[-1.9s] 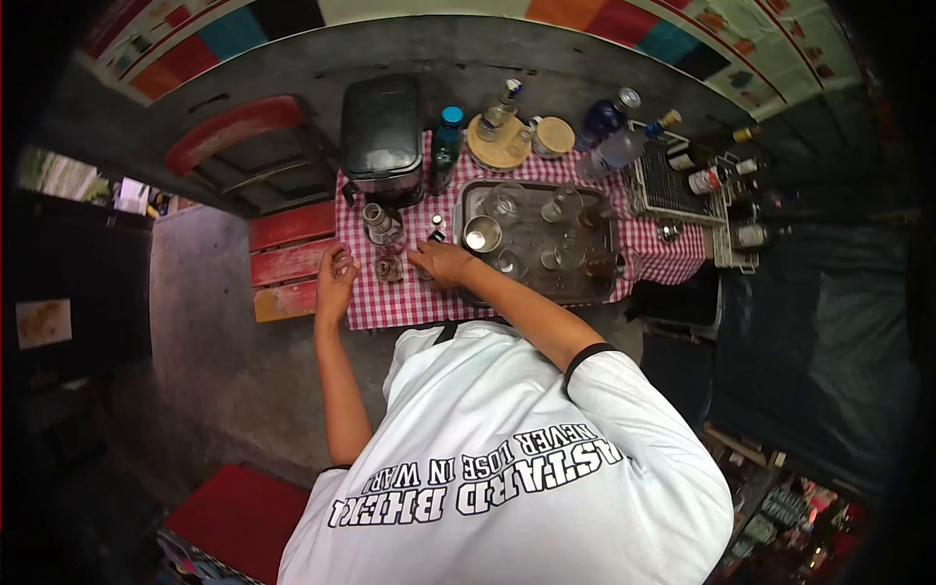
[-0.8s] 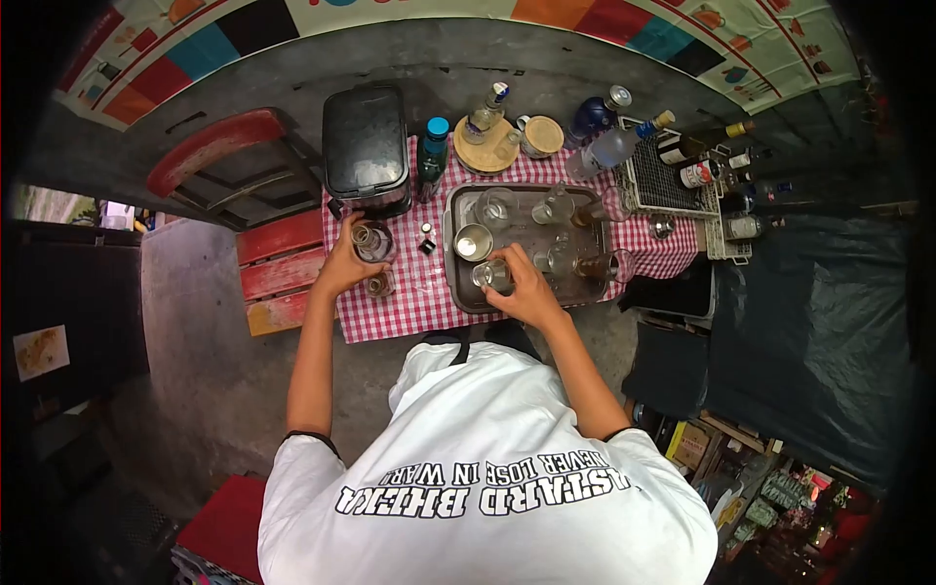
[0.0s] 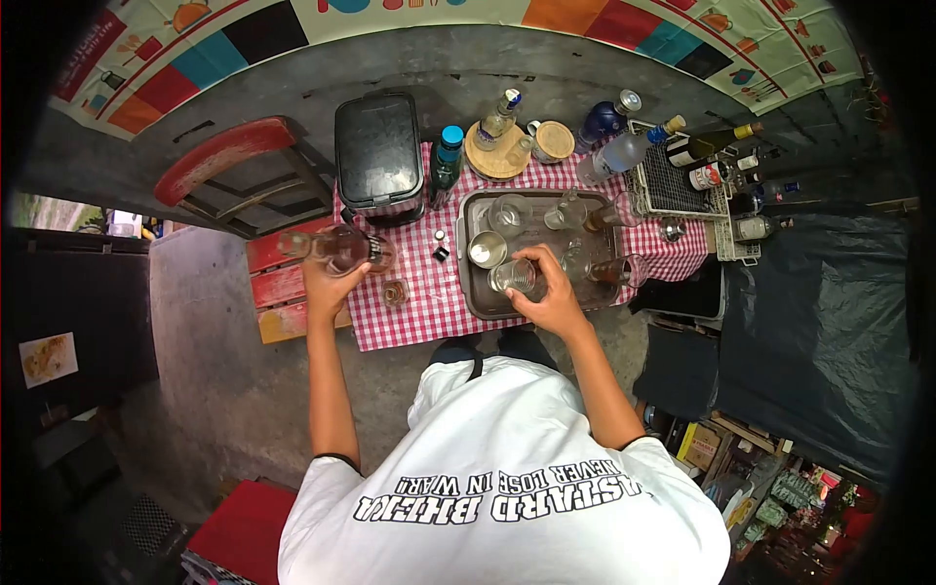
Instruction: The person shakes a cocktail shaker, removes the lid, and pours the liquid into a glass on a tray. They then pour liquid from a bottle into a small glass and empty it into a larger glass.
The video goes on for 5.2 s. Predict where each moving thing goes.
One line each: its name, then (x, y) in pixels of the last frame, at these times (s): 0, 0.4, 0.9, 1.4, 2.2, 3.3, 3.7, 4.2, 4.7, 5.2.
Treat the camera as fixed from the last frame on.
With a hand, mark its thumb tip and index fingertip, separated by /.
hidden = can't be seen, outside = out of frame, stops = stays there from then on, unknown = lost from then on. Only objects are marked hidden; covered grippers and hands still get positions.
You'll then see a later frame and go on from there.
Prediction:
clear whisky bottle with dark label: (341, 249) (332, 295) (523, 297) (550, 307) (576, 308) (580, 325) (578, 325) (574, 328) (570, 331) (568, 334)
small clear measuring glass: (513, 276) (555, 270) (617, 250) (633, 285) (639, 290) (634, 301) (634, 301) (631, 302) stops
left hand: (368, 266)/(340, 229) (356, 335)/(332, 253) (534, 344)/(523, 270) (554, 354)/(544, 284) (577, 351)/(574, 290) (580, 371)/(577, 309) (577, 372)/(573, 311) (575, 372)/(568, 312) (571, 374)/(564, 314) (569, 383)/(561, 320)
right hand: (511, 291)/(518, 258) (562, 285)/(541, 241) (609, 282)/(605, 225) (626, 313)/(625, 265) (630, 319)/(630, 270) (624, 326)/(624, 283) stops

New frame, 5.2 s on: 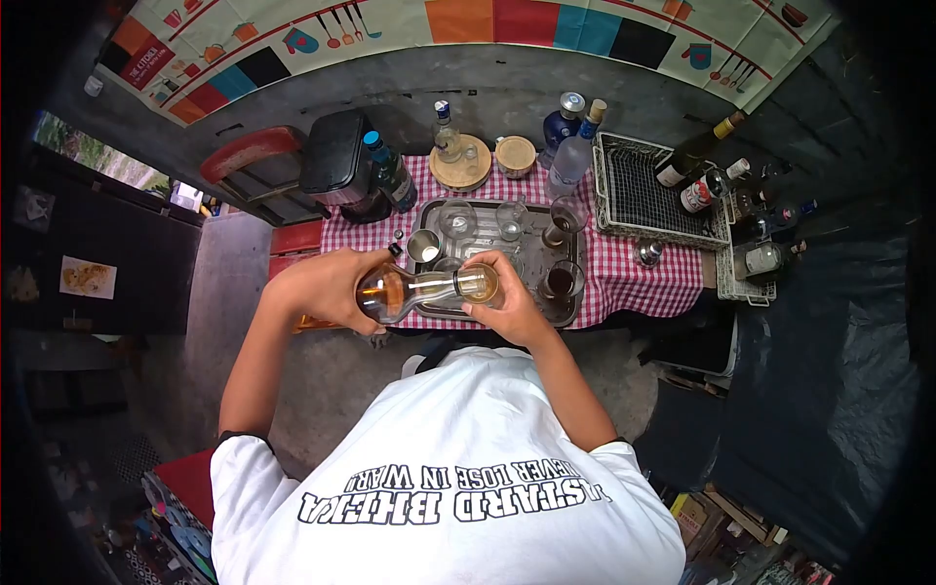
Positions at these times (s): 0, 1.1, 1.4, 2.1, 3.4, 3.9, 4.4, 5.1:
clear whisky bottle with dark label: (395, 292) (378, 298) (379, 300) (374, 287) (319, 229) (327, 232) stops
small clear measuring glass: (481, 284) (468, 286) (465, 286) (456, 263) (409, 264) (418, 255) (425, 248) (426, 237)
left hand: (374, 333)/(386, 277) (358, 338)/(367, 282) (359, 341)/(368, 285) (364, 340)/(372, 262) (327, 247)/(315, 220) (335, 247)/(322, 216) (334, 281)/(326, 252) unknown

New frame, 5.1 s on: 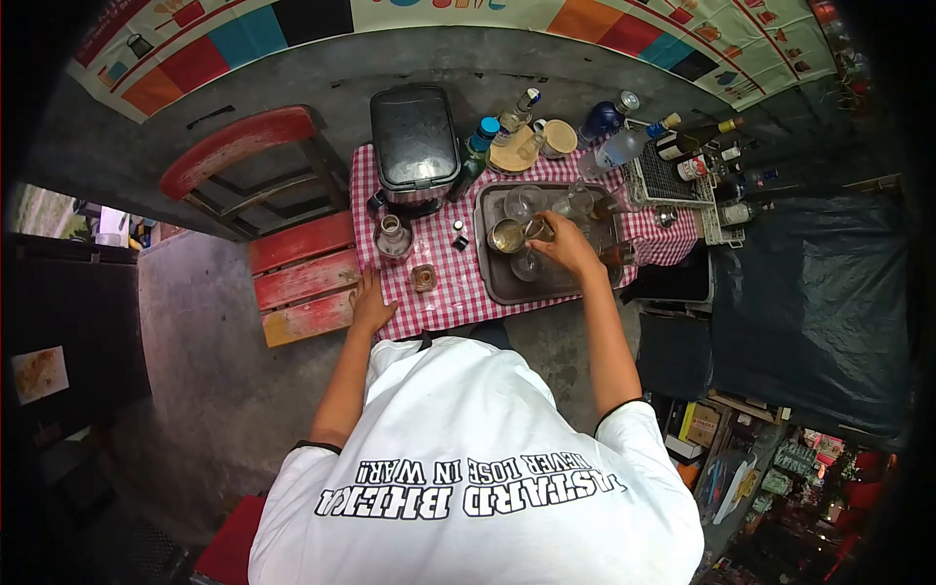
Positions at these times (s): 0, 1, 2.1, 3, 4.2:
clear whisky bottle with dark label: (393, 238) (393, 238) (391, 239) (381, 242) (554, 282)
small clear measuring glass: (537, 230) (511, 228) (520, 268) (557, 224) (622, 239)
right hand: (530, 244)/(538, 215) (509, 242)/(518, 217) (505, 281)/(516, 255) (542, 237)/(554, 207) (616, 266)/(618, 222)

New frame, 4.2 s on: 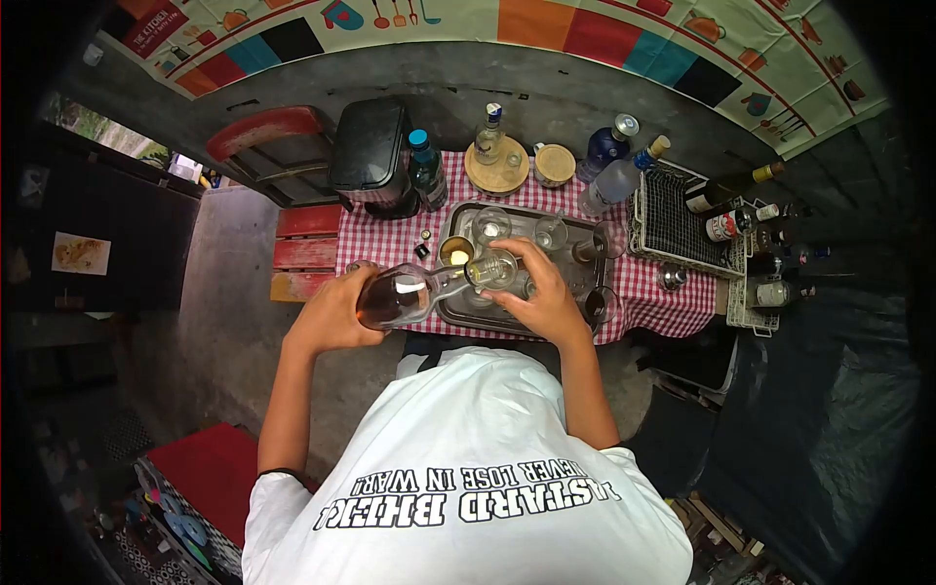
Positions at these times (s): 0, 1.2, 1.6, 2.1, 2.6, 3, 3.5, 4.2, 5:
clear whisky bottle with dark label: (401, 294) (416, 307) (412, 310) (410, 312) (404, 314) (398, 316) (379, 310) (324, 275) (327, 228)
small clear measuring glass: (499, 269) (514, 294) (509, 298) (506, 300) (501, 303) (495, 305) (475, 299) (406, 264) (412, 276)
left hand: (382, 331)/(377, 277) (382, 344)/(385, 296) (379, 348)/(382, 299) (375, 352)/(374, 303) (366, 354)/(367, 304) (362, 355)/(362, 305) (340, 348)/(340, 301) (301, 315)/(304, 257) (340, 254)/(325, 219)
right hand: (485, 299)/(493, 247) (505, 316)/(511, 274) (501, 320)/(506, 278) (497, 323)/(501, 280) (491, 324)/(496, 283) (485, 325)/(489, 284) (464, 321)/(471, 279) (384, 295)/(401, 237) (393, 290)/(416, 252)

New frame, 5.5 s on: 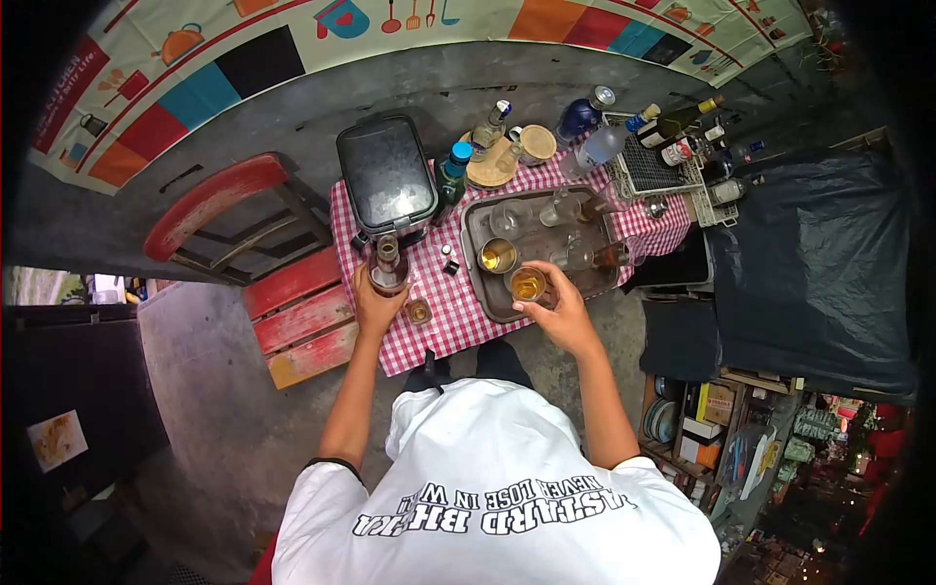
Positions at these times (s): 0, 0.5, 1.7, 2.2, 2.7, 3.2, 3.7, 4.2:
small clear measuring glass: (531, 285) (530, 272) (523, 255) (506, 245) (521, 251) (542, 248) (547, 262) (534, 256)
small brownish shot glass: (417, 312) (417, 312) (417, 312) (417, 312) (415, 314) (440, 301) (442, 288) (443, 286)
left hand: (407, 285)/(376, 260) (408, 290)/(376, 267) (388, 329)/(371, 299) (402, 342)/(380, 314) (426, 332)/(399, 302) (444, 305)/(426, 291) (449, 297)/(419, 278) (404, 316)/(357, 305)
right hand: (515, 305)/(525, 267) (517, 290)/(527, 255) (514, 271)/(521, 243) (505, 261)/(512, 239) (517, 267)/(520, 242) (535, 262)/(533, 237) (538, 281)/(533, 251) (524, 277)/(522, 247)

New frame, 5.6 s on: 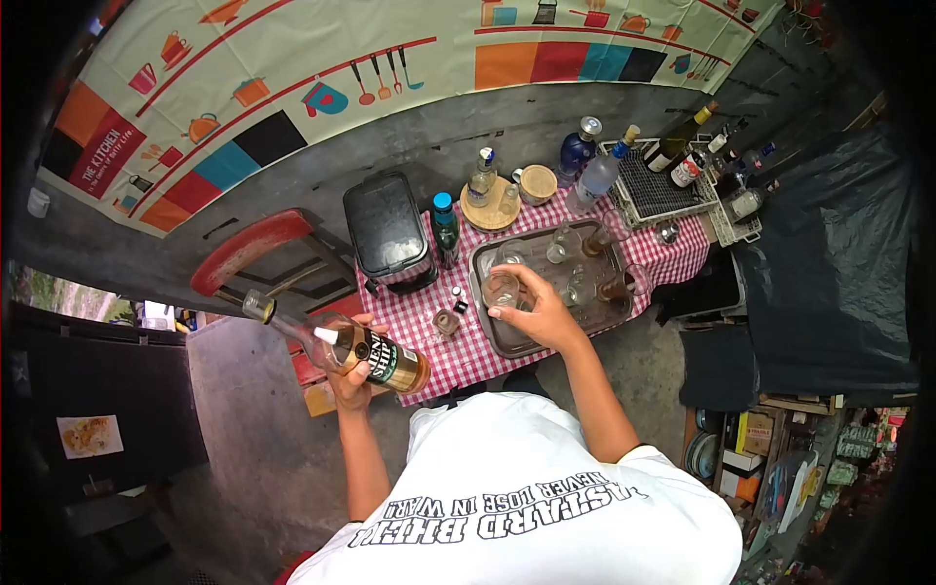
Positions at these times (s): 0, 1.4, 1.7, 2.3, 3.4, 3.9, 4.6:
clear whisky bottle with dark label: (351, 350) (576, 319) (569, 319) (563, 321) (505, 343) (458, 353) (404, 359)
small clear measuring glass: (503, 292) (635, 283) (630, 284) (619, 288) (570, 305) (533, 316) (488, 326)
left hand: (364, 366)/(349, 319) (565, 364)/(544, 314) (555, 362)/(535, 314) (543, 367)/(524, 316) (483, 390)/(464, 341) (436, 398)/(419, 353) (383, 404)/(369, 353)
right hand: (491, 313)/(493, 273) (637, 311)/(626, 265) (631, 312)/(621, 267) (619, 314)/(608, 270) (570, 331)/(556, 290) (531, 343)/(517, 299) (484, 354)/(471, 309)

